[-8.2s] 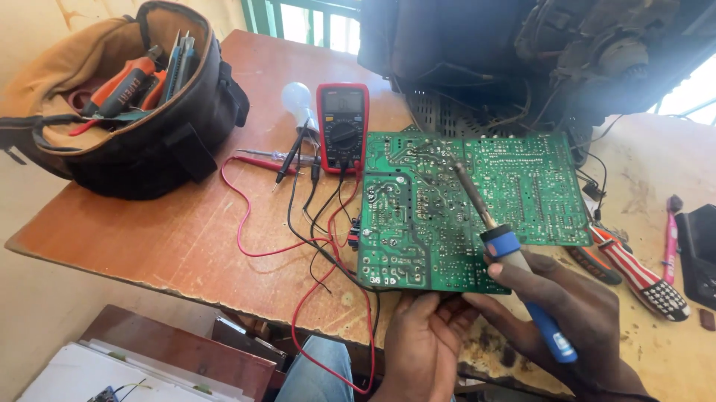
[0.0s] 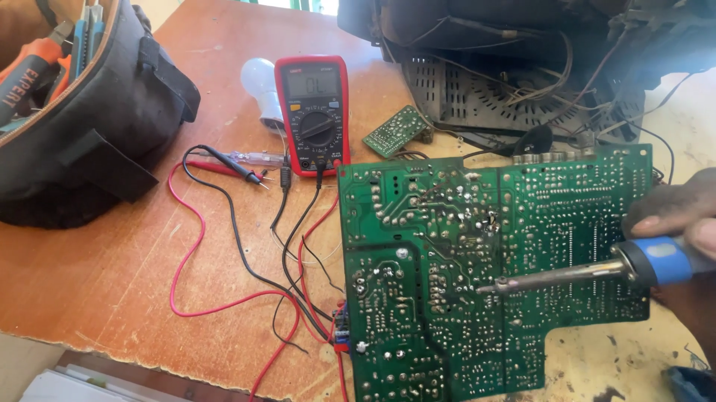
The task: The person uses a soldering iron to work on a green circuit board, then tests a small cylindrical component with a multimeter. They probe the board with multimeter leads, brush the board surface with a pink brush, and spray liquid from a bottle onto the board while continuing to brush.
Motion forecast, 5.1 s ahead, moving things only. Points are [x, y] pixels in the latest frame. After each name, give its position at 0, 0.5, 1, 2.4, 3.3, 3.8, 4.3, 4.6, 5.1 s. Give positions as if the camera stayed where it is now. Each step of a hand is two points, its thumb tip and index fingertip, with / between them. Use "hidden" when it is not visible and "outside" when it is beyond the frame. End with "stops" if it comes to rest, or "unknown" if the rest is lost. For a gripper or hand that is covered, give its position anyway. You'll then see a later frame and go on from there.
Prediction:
blue and grey soldering iron: [643, 264] [682, 224] outside [643, 252] outside hidden hidden hidden hidden
small cylindrical capacitor: hidden [482, 354] [539, 337] [576, 335] outside outside [464, 348] [92, 232] [82, 168]

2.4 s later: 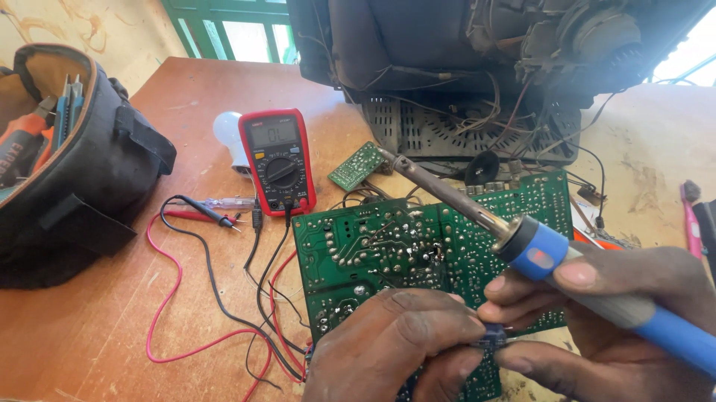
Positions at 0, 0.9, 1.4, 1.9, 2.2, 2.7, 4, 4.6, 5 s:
blue and grey soldering iron: [548, 257] outside hidden hidden hidden hidden hidden hidden hidden
small cylindrical capacitor: [492, 336] outside outside [384, 355] [68, 283] [61, 225] [121, 197] [148, 200] [155, 201]
red multimeter probe: [197, 216] [197, 216] [197, 216] [197, 216] [197, 216] [197, 216] [197, 216] [172, 229] [117, 214]
black multimeter probe: [209, 212] [209, 212] [209, 212] [209, 212] [209, 212] hidden [185, 216] [211, 217] [165, 230]
left hand: [476, 346]/[483, 327] outside outside [374, 377]/[406, 329] [58, 293]/[76, 275] [50, 228]/[74, 210] [117, 196]/[117, 186] [149, 203]/[143, 187] [158, 208]/[146, 200]
right hand: [522, 357]/[567, 261] outside unknown

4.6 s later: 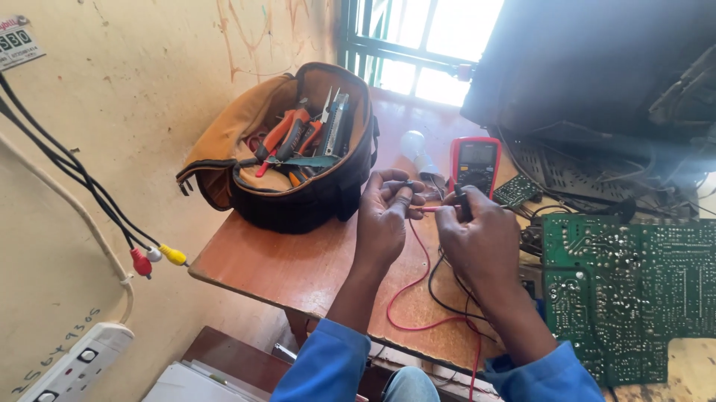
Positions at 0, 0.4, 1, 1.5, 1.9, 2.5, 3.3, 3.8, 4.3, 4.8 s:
small cylindrical capacitor: [407, 186] [412, 188] [398, 190] [397, 188] hidden hidden hidden hidden hidden [429, 199]
red multimeter probe: [428, 209] [428, 191] [415, 214] [409, 226] [412, 234] [406, 232] [414, 235] [387, 234] [409, 228] hidden
black multimeter probe: [463, 205] [463, 206] [447, 221] [433, 216] [439, 191] [453, 187] [461, 186] [472, 188] [447, 199] [454, 197]
left hand: [408, 188]/[406, 177] [410, 193]/[406, 186] [393, 193]/[395, 185] [394, 189]/[396, 170] [407, 187]/[400, 162] [418, 187]/[411, 159] [429, 192]/[424, 165] [392, 187]/[391, 187] [419, 220]/[406, 157] [401, 196]/[406, 176]
right hand: [445, 210]/[444, 208] [433, 220]/[437, 207] [422, 239]/[420, 223] [412, 209]/[403, 221] [420, 197]/[409, 184] [416, 198]/[410, 182] [423, 186]/[419, 179] [451, 186]/[439, 184] [430, 197]/[423, 202] [442, 192]/[430, 203]

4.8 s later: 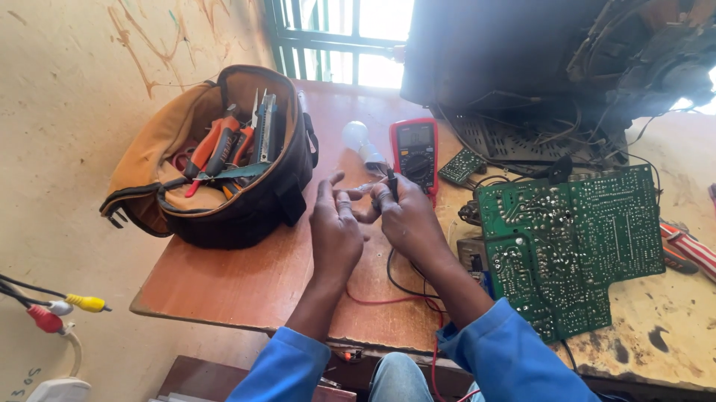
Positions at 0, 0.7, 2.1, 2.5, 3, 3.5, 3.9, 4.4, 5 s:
red multimeter probe: hidden hidden [361, 208] [360, 208] [360, 216] [361, 222] [358, 224] hidden hidden
black multimeter probe: [393, 186] [404, 178] [408, 182] [398, 185] [393, 188] [383, 204] [385, 202] [384, 210] [379, 217]
left hand: [341, 194]/[344, 172] [368, 185]/[366, 175] [379, 199]/[377, 187] [375, 197]/[378, 190] [381, 198]/[381, 194] [368, 219]/[371, 215] [366, 222]/[368, 217] [360, 221]/[366, 220] [360, 225]/[360, 216]
right hand: [380, 183]/[371, 197] [383, 183]/[376, 175] [386, 196]/[383, 184] [384, 193]/[372, 185] [377, 195]/[368, 190] [373, 216]/[366, 216] [367, 216]/[364, 207] [369, 222]/[364, 216] [368, 223]/[362, 217]

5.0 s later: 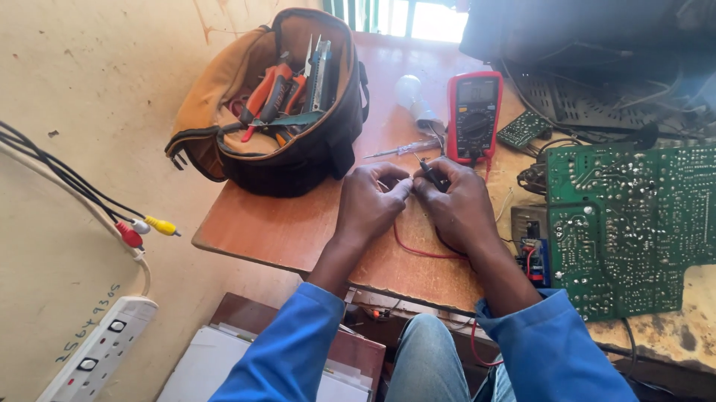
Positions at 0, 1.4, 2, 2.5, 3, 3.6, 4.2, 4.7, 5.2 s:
red multimeter probe: hidden [396, 197] [400, 198] [397, 198] [399, 197] [395, 194] [393, 192] [396, 195] [457, 195]
black multimeter probe: [432, 176] [437, 190] [434, 193] [434, 194] [432, 194] [433, 192] [432, 193] hidden hidden
left hand: [411, 183]/[412, 175] [411, 191]/[411, 186] [408, 193]/[410, 191] [408, 192]/[410, 190] [406, 189]/[411, 180] [410, 191]/[412, 182] [407, 190]/[409, 177] [409, 190]/[415, 181] [473, 159]/[465, 157]
right hand: [419, 182]/[413, 176] [422, 182]/[418, 180] [421, 184]/[421, 185] [420, 184]/[419, 186] [418, 186]/[417, 188] [420, 184]/[420, 189] [419, 185]/[420, 189] [420, 184]/[422, 189] outside

